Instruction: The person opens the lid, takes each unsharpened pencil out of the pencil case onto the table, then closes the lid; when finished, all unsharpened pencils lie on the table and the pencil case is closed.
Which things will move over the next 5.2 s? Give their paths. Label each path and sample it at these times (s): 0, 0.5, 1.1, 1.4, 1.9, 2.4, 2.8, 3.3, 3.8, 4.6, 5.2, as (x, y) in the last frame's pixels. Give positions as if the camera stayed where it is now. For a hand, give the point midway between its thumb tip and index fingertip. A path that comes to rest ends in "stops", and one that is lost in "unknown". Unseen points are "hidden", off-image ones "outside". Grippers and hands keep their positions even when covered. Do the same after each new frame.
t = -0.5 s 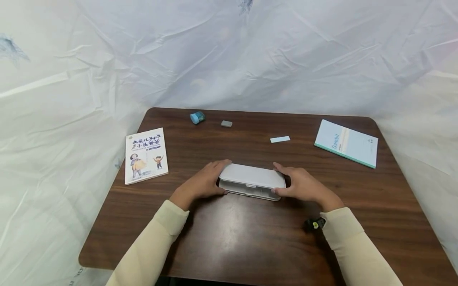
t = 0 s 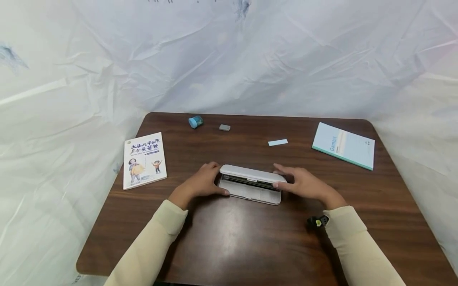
yellow pencil: hidden (252, 185) (252, 185) (252, 185) (252, 185) (252, 185) (252, 184) (265, 176) (314, 176) (315, 180) (315, 182)
right hand: (276, 174) (279, 152) (276, 149) (279, 147) (275, 178) (271, 185) (269, 185) (287, 177) (335, 180) (334, 181) (280, 179)

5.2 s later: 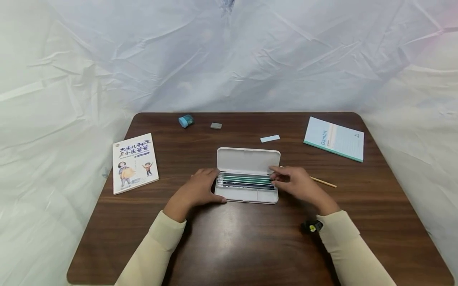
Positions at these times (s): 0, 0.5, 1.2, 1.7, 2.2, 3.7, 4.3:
light green pencil: hidden hidden (247, 180) (247, 179) (272, 172) (307, 183) (308, 184)
right hand: (273, 176) (261, 177) (258, 180) (257, 177) (291, 172) (323, 181) (273, 176)

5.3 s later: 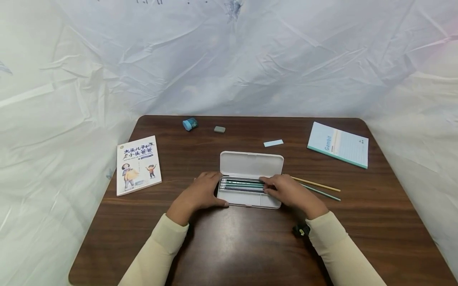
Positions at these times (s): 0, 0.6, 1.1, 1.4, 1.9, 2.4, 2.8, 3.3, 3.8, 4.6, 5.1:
black pencil: (249, 189) (250, 188) (250, 188) (251, 185) (284, 181) (312, 191) stops
right hand: (264, 186) (263, 187) (263, 186) (263, 183) (307, 180) (339, 192) (334, 192) (328, 191) (276, 187) (265, 188) (264, 189)

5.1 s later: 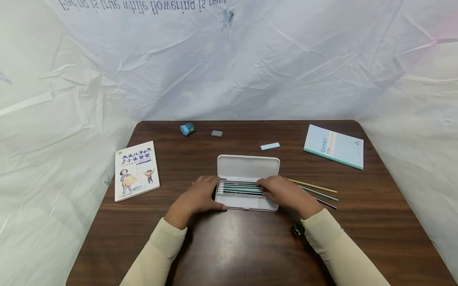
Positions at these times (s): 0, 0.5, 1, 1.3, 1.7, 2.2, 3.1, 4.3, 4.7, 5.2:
green pencil: (247, 190) (247, 190) (247, 190) (247, 189) (254, 187) (307, 183) (310, 183) stops
dark green pencil: hidden (247, 186) (247, 186) (247, 186) (247, 186) (247, 186) (247, 186) (247, 188) (247, 190) (257, 185)
right hand: (261, 192) (262, 193) (259, 192) (260, 192) (266, 190) (323, 189) (316, 179) (261, 192) (260, 191) (270, 186)

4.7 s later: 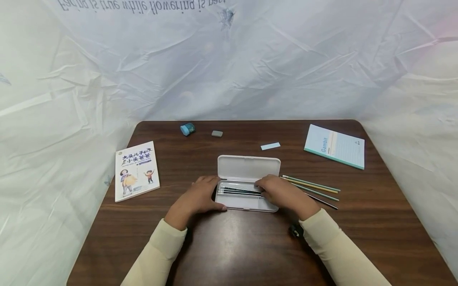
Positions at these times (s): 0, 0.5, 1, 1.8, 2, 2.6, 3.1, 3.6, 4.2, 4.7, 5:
dark green pencil: (248, 191) (257, 185) (308, 177) (311, 179) stops
light green pencil: hidden (247, 191) (247, 191) (247, 191) (247, 191) (247, 191) (246, 189) (247, 188) (246, 190) (284, 178) (312, 173)
right hand: (260, 191) (270, 186) (324, 180) (326, 178) (327, 178) (278, 181) (258, 188) (257, 187) (257, 188) (299, 180) (326, 178)

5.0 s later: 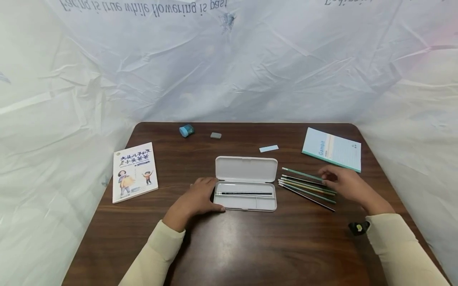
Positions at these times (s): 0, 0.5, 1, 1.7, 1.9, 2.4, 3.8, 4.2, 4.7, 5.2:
black pencil: (245, 194) (245, 194) (245, 194) (244, 193) (244, 193) (246, 190) (309, 179) stops
right hand: (323, 180) (322, 177) (308, 175) (257, 191) (257, 192) (259, 189) (323, 180) (287, 182) (260, 194) (260, 193)

